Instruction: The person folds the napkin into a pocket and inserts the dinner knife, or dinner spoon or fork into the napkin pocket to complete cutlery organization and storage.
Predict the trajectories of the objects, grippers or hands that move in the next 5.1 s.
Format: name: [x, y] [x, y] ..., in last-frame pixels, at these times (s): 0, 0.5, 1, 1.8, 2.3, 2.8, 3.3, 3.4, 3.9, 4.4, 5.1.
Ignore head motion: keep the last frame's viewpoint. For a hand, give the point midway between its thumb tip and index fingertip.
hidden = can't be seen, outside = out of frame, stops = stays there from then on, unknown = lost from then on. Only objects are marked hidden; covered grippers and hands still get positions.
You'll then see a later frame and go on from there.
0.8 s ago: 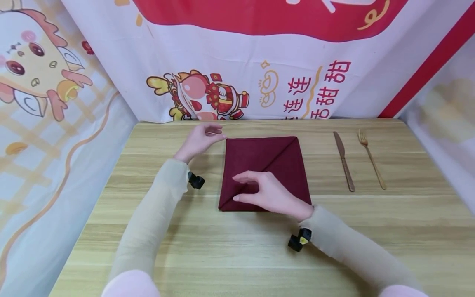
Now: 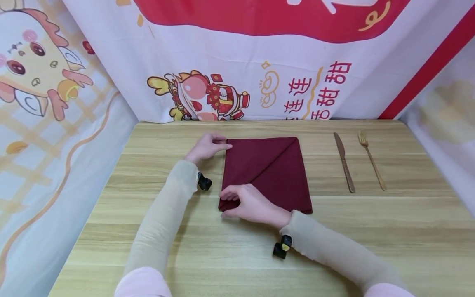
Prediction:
burgundy cloth napkin: [264, 173] [265, 174] [265, 174] [265, 173] [265, 173] [265, 171] [264, 167] [264, 165] [260, 162] [251, 156] [231, 152]
left hand: [225, 142] [225, 144] [226, 144] [225, 144] [226, 143] [224, 141] [224, 136] [223, 135] [220, 125] [217, 114] [205, 108]
right hand: [217, 206] [218, 205] [218, 203] [224, 200] [219, 200] [223, 199] [233, 189] [235, 188] [243, 192] [242, 194] [228, 197]

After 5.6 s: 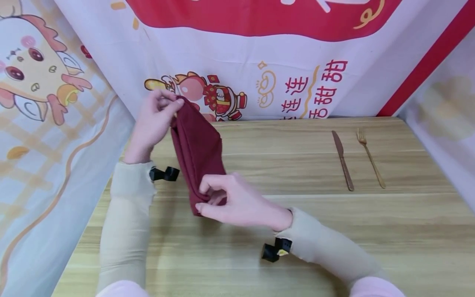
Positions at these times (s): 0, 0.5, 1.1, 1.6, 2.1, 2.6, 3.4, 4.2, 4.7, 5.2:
burgundy cloth napkin: [199, 155] [206, 172] [232, 175] [249, 172] [256, 173] stops
left hand: [177, 100] [196, 103] [229, 116] [240, 123] [258, 131] [257, 143] [228, 186] [224, 210] [224, 181] [218, 146]
right hand: [199, 205] [228, 204] [265, 202] [287, 194] [294, 201] [300, 187] [290, 185] [293, 191] [293, 185] [294, 190]

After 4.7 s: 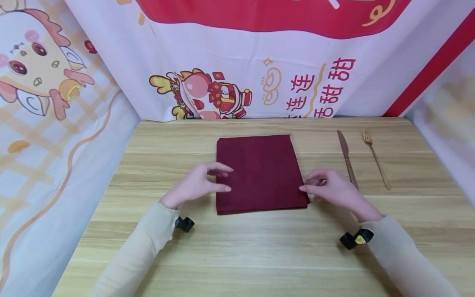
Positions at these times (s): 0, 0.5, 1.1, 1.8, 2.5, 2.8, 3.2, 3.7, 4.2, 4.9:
left hand: [228, 180] [223, 144] [221, 134] [221, 141] [220, 142] [215, 145] [211, 152] [209, 167] [212, 183] [218, 197]
right hand: [299, 184] [299, 189] [300, 195] [299, 198] [301, 194] [303, 189] [307, 178] [306, 158] [301, 145] [292, 134]

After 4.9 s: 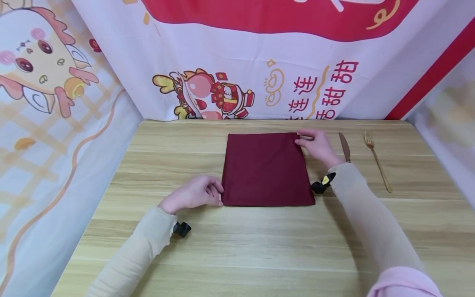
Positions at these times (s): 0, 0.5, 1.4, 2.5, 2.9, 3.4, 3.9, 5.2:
left hand: [219, 197] [232, 191] [233, 200] [229, 184] [231, 184] [231, 189] [230, 187] [227, 177]
right hand: [294, 135] [299, 139] [297, 189] [295, 197] [296, 188] [295, 183] [299, 188] [303, 180]

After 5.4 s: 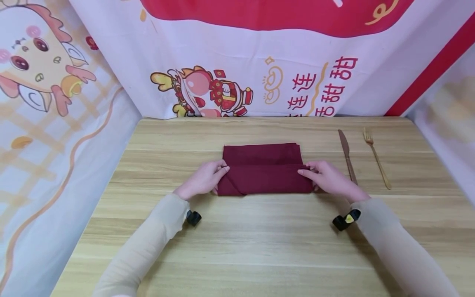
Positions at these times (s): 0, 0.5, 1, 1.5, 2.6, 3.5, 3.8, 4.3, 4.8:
left hand: [225, 172] [225, 171] [220, 167] [221, 167] [225, 178] [226, 145] [231, 136] [230, 144] [231, 150]
right hand: [298, 175] [293, 170] [295, 165] [294, 166] [297, 175] [293, 147] [289, 141] [285, 146] [284, 147]

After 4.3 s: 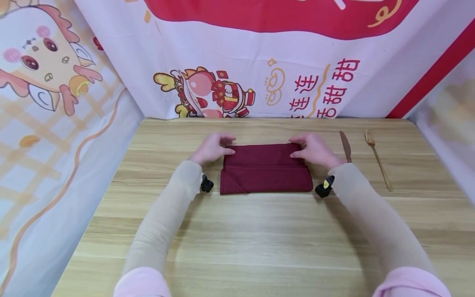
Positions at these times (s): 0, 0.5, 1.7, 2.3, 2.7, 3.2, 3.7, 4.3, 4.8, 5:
burgundy cloth napkin: [265, 168] [265, 168] [266, 170] [269, 186] [270, 190] [270, 191] [268, 191] [270, 191] [280, 186] [287, 186]
left hand: [231, 144] [233, 150] [233, 155] [233, 187] [233, 201] [230, 203] [228, 197] [226, 194] [234, 195] [242, 191]
right hand: [286, 147] [286, 148] [295, 157] [300, 182] [298, 197] [299, 200] [274, 197] [238, 198] [254, 179] [260, 177]

